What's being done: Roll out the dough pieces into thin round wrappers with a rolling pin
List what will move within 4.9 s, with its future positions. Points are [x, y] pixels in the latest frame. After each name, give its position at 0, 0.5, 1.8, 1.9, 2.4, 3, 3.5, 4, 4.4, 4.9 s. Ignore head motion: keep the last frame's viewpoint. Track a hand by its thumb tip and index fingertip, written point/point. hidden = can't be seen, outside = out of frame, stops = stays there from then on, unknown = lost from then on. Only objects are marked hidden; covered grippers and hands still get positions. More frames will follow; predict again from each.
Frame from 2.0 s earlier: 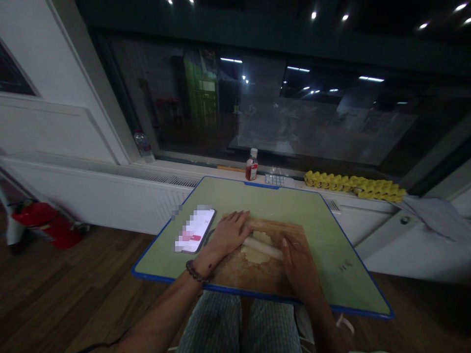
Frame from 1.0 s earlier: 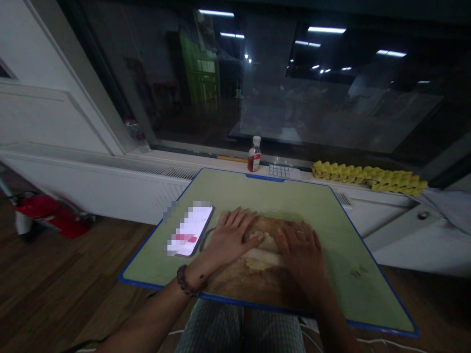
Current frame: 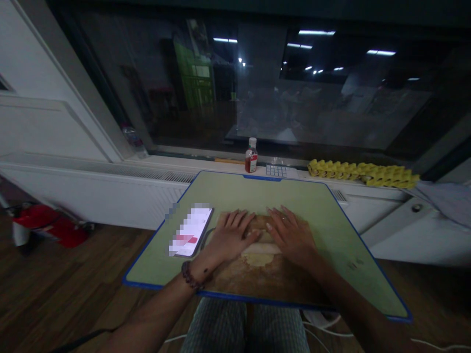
wooden rolling pin: [261, 249] [258, 243] [256, 239] [256, 239] [258, 237] [259, 239] [262, 245] [259, 238] [264, 246] [269, 257]
left hand: [259, 233]/[254, 216] [256, 224]/[249, 209] [254, 214]/[251, 202] [257, 213]/[252, 201] [247, 214]/[242, 204] [247, 215]/[242, 211] [249, 226]/[248, 215] [249, 217]/[244, 203] [249, 230]/[250, 217] [255, 249]/[258, 229]
right hand: [270, 230]/[266, 214] [266, 221]/[264, 207] [266, 213]/[259, 207] [265, 217]/[257, 210] [273, 212]/[270, 213] [274, 216]/[270, 212] [279, 224]/[270, 216] [273, 217]/[268, 211] [279, 225]/[273, 212] [287, 243]/[283, 228]

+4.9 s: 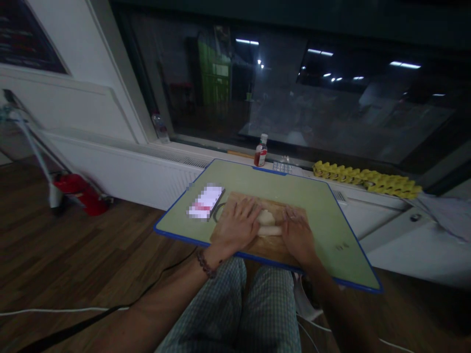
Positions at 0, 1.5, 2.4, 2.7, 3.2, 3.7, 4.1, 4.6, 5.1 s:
wooden rolling pin: [268, 230] [298, 196] [294, 199] [294, 200] [294, 200] [293, 199] [294, 198] [286, 199] [270, 224]
left hand: [257, 221]/[261, 206] [265, 241]/[267, 220] [269, 235]/[268, 222] [266, 232]/[270, 226] [258, 225]/[263, 220] [261, 209]/[258, 224] [261, 214]/[262, 206] [247, 204]/[249, 190] [254, 208]/[255, 199]
right hand: [285, 222]/[282, 211] [297, 210]/[290, 216] [294, 213]/[288, 221] [294, 213]/[288, 222] [293, 213]/[288, 222] [294, 213]/[288, 223] [293, 213]/[289, 223] [283, 215]/[281, 215] [278, 230]/[273, 218]

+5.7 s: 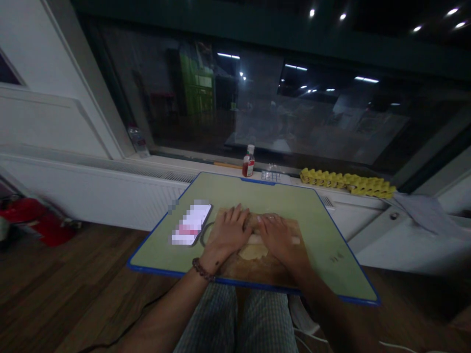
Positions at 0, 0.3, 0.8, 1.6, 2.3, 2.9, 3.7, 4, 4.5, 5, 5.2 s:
wooden rolling pin: [262, 239] [262, 239] [260, 239] [262, 246] [262, 241] [260, 236] [262, 241] [264, 254] [265, 257] [259, 256] [261, 237]
left hand: [248, 225]/[247, 211] [249, 224]/[251, 211] [248, 222]/[253, 208] [250, 238]/[256, 219] [249, 235]/[253, 215] [250, 215]/[245, 204] [251, 223]/[249, 208] [258, 244]/[257, 224] [254, 242]/[250, 225] [232, 250]/[231, 228] [227, 235]/[224, 216]
right hand: [261, 223]/[258, 219] [255, 226]/[249, 219] [257, 226]/[250, 219] [257, 238]/[250, 225] [257, 233]/[249, 220] [252, 218]/[247, 208] [255, 226]/[250, 211] [260, 245]/[252, 227] [258, 247]/[252, 227] [269, 265]/[267, 250] [278, 247]/[278, 239]

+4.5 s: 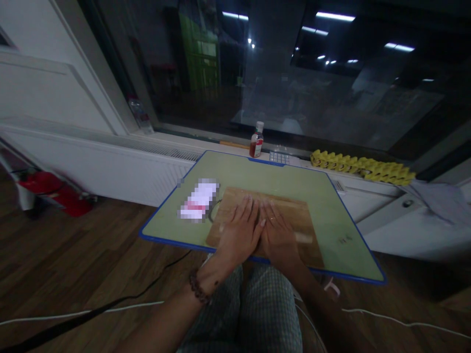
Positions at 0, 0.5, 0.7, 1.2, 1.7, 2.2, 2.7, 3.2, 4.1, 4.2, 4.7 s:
wooden rolling pin: [272, 235] [266, 234] [268, 216] [310, 192] [300, 192] [272, 216] [269, 211] [269, 216] [268, 210] [268, 210] [267, 205]
flat round dough wrapper: [260, 225] [260, 225] [260, 225] [263, 223] [266, 217] stops
left hand: [261, 220]/[258, 204] [240, 226]/[238, 206] [235, 212]/[231, 193] [259, 222]/[258, 209] [262, 208]/[270, 201] [262, 186]/[260, 176] [262, 186]/[261, 180] [265, 199]/[262, 189] [267, 193]/[260, 185] [266, 195]/[260, 192] [266, 192]/[259, 194]
right hand: [265, 225]/[259, 206] [275, 243]/[273, 229] [286, 227]/[286, 219] [305, 212]/[311, 199] [302, 214]/[306, 199] [278, 223]/[272, 210] [290, 204]/[286, 197] [286, 212]/[282, 200] [283, 205]/[277, 197] [282, 207]/[277, 199] [280, 197]/[278, 192]

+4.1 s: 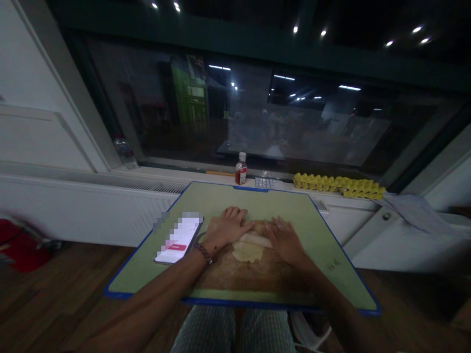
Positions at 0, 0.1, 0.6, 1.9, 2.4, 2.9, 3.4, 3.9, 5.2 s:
wooden rolling pin: [255, 240] [255, 240] [254, 235] [253, 235] [253, 244] [254, 246] [253, 239] [253, 233] [274, 212]
left hand: [252, 222]/[246, 215] [252, 225]/[246, 221] [251, 222]/[245, 224] [247, 212]/[241, 209] [252, 227]/[250, 214] [254, 235]/[252, 218] [254, 222]/[249, 210] [254, 215]/[249, 204] [258, 252]/[259, 236]
right hand: [270, 234]/[264, 225] [269, 235]/[264, 227] [266, 225]/[265, 220] [268, 219]/[268, 211] [269, 234]/[262, 221] [268, 238]/[262, 224] [267, 227]/[263, 217] [266, 216]/[268, 208] [271, 210]/[275, 212]

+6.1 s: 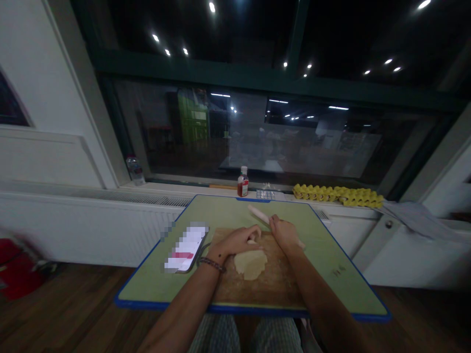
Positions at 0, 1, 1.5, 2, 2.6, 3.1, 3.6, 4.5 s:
wooden rolling pin: [274, 225] [270, 232] [262, 242] [263, 242] [260, 245] [258, 244] [259, 252] [265, 247]
left hand: [263, 249]/[259, 241] [252, 218]/[251, 214] [249, 225]/[244, 215] [253, 231]/[247, 221] [254, 223]/[242, 214] [255, 221]/[249, 214] [252, 234]/[253, 223] [252, 228]/[247, 221]
right hand: [273, 222]/[274, 223] [264, 224]/[266, 228] [261, 227]/[262, 228] [268, 235]/[263, 230] [262, 235]/[259, 227] [260, 230]/[255, 224] [263, 239]/[258, 230] [297, 225]/[291, 219]

